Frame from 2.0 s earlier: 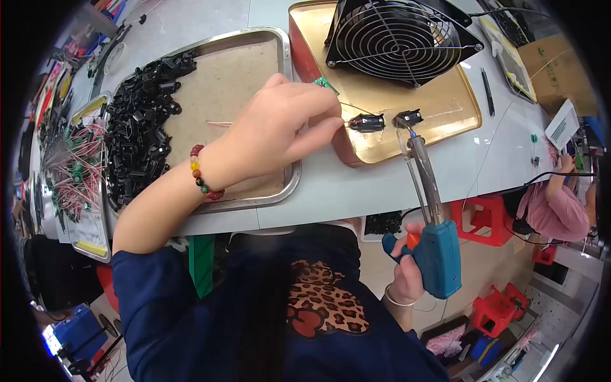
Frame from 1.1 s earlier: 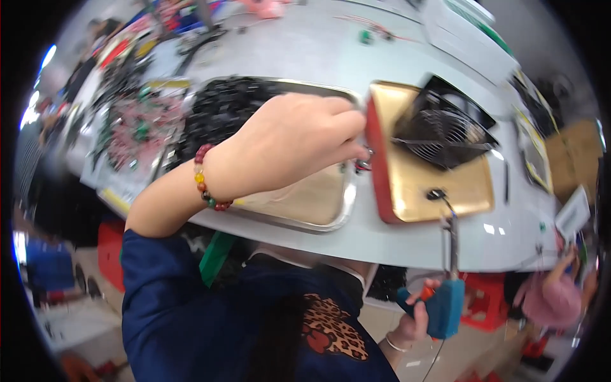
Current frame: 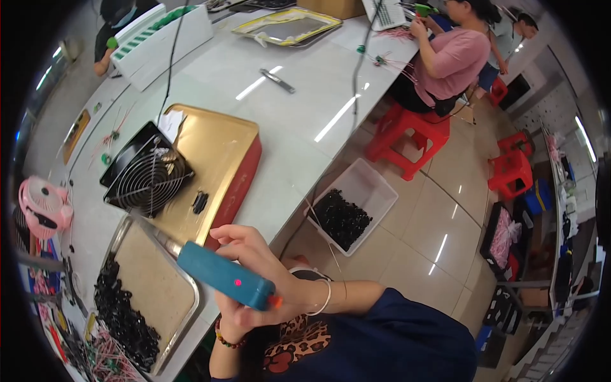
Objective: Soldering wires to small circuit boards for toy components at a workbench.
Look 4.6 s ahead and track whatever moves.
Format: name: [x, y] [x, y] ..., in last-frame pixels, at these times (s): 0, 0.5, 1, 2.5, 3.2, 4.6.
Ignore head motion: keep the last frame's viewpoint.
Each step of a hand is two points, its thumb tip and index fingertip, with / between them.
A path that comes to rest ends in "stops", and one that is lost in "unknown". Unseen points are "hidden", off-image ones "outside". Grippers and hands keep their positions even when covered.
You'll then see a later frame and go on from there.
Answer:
teal soldering gun: [218, 270] [184, 296] [174, 301] [208, 320] [202, 299] [214, 305]
bunch of wired circuit boards with green caps: [379, 61] [379, 61] [379, 61] [114, 54] [103, 157] [102, 211]
left hand: [264, 293]/[247, 272] [224, 306]/[202, 282] [217, 309]/[196, 288] [214, 337]/[230, 309] [228, 325]/[206, 295] [236, 325]/[226, 307]
right hand: [234, 325]/[216, 254] [413, 115]/[411, 108] [387, 65]/[386, 62] [177, 0]/[187, 9] [109, 152]/[107, 147] [131, 135]/[137, 127]

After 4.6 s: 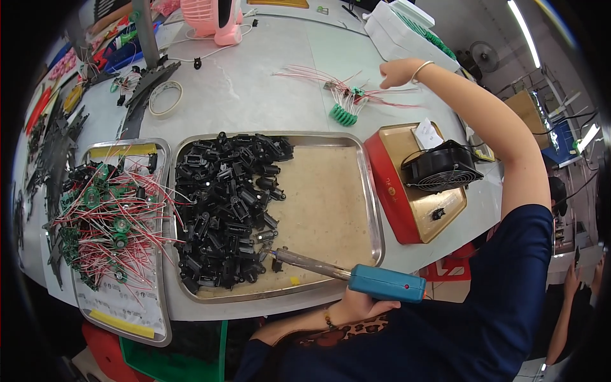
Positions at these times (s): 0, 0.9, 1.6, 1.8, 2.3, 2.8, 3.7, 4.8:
teal soldering gun: [376, 280] [375, 277] [466, 289] [481, 289] [492, 275] [486, 271] stops
green circuit board with wires and green cap: [330, 86] [330, 86] [330, 86] [330, 86] [330, 86] [330, 86] [330, 86] [274, 83]
black plastic housing: [277, 264] [277, 264] [277, 264] [277, 264] [306, 253] [333, 241] [313, 238] [313, 238]
left hand: [398, 306]/[398, 288] [400, 299]/[397, 283] [443, 301]/[448, 288] [443, 304]/[449, 293] [299, 281]/[297, 271] [334, 245]/[331, 237] [293, 232]/[308, 219] [295, 94]/[297, 80]
right hand: [383, 88]/[387, 88] [381, 100]/[372, 102] [450, 286]/[447, 272] [460, 294]/[463, 276] [475, 286]/[480, 269] [469, 284]/[472, 268] stops

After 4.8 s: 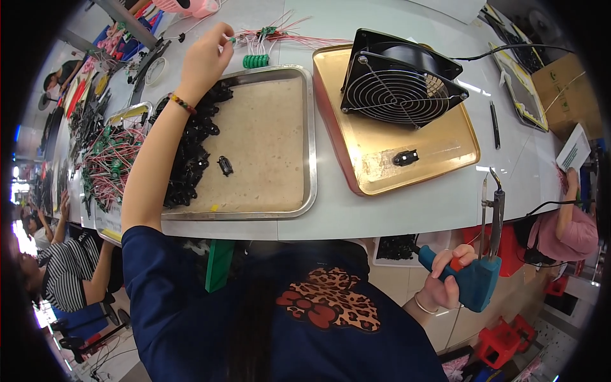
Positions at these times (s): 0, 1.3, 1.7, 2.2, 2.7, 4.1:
teal soldering gun: [481, 273] [476, 271] [472, 270] [474, 271] [472, 272] [445, 259]
green circuit board with wires and green cap: [232, 39] [291, 134] [287, 132] [285, 142] [372, 146] [377, 148]
left hand: [233, 45]/[232, 33] [290, 148]/[281, 139] [286, 139]/[283, 134] [289, 152]/[288, 156] [375, 157]/[374, 152] [392, 151]/[377, 150]
right hand: [447, 280]/[462, 259] [444, 277]/[456, 255] [441, 278]/[455, 255] [444, 278]/[457, 254] [440, 278]/[451, 256] [416, 266]/[431, 246]

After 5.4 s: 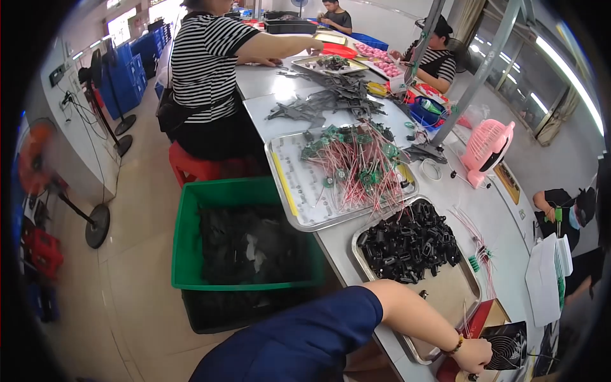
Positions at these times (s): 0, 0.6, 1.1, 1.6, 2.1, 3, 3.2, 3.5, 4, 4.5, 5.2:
green circuit board with wires and green cap: hidden hidden [472, 354] [471, 367] [471, 367] [472, 367] [471, 367] [471, 367] [471, 366] [472, 366] [475, 363]

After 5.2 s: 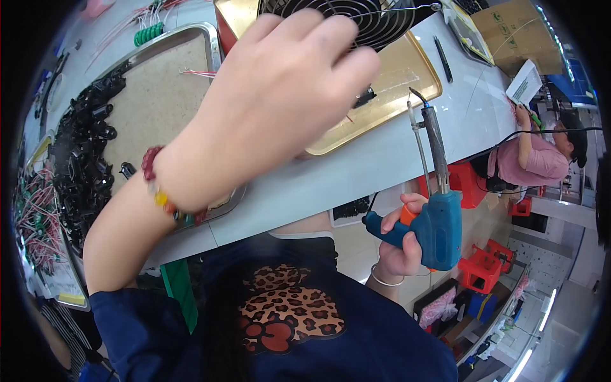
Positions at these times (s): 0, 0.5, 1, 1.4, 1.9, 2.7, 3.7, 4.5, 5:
left hand: [337, 88]/[338, 76] [304, 97]/[304, 91] [323, 96]/[316, 87] stops
right hand: [409, 235]/[412, 199] [407, 234]/[410, 199] [400, 234]/[402, 207] [398, 234]/[402, 212] [399, 234]/[402, 213] [405, 241]/[409, 201] [400, 233]/[405, 211] [408, 239]/[414, 199] [409, 239]/[414, 197]

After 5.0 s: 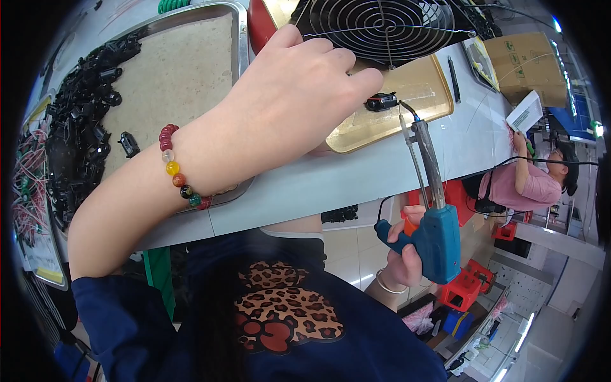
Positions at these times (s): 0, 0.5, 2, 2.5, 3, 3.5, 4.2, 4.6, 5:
teal soldering gun: [437, 234] [435, 233] [427, 218] [429, 223] [425, 233] [428, 231] [424, 229] [423, 229] [422, 236]
black plastic housing: [129, 144] [129, 144] [129, 144] [129, 144] [312, 89] [327, 100] [326, 100] [326, 100] hidden
black plastic housing: hidden hidden hidden hidden hidden hidden hidden [196, 110] [384, 90]
black plastic housing: hidden hidden hidden hidden hidden hidden [183, 72] [199, 73] [199, 73]
right hand: [408, 247]/[416, 208] [406, 248]/[415, 209] [401, 235]/[409, 203] [404, 237]/[412, 203] [399, 247]/[408, 213] [404, 244]/[410, 214] [399, 241]/[408, 211] [400, 240]/[408, 210] [400, 246]/[407, 216]

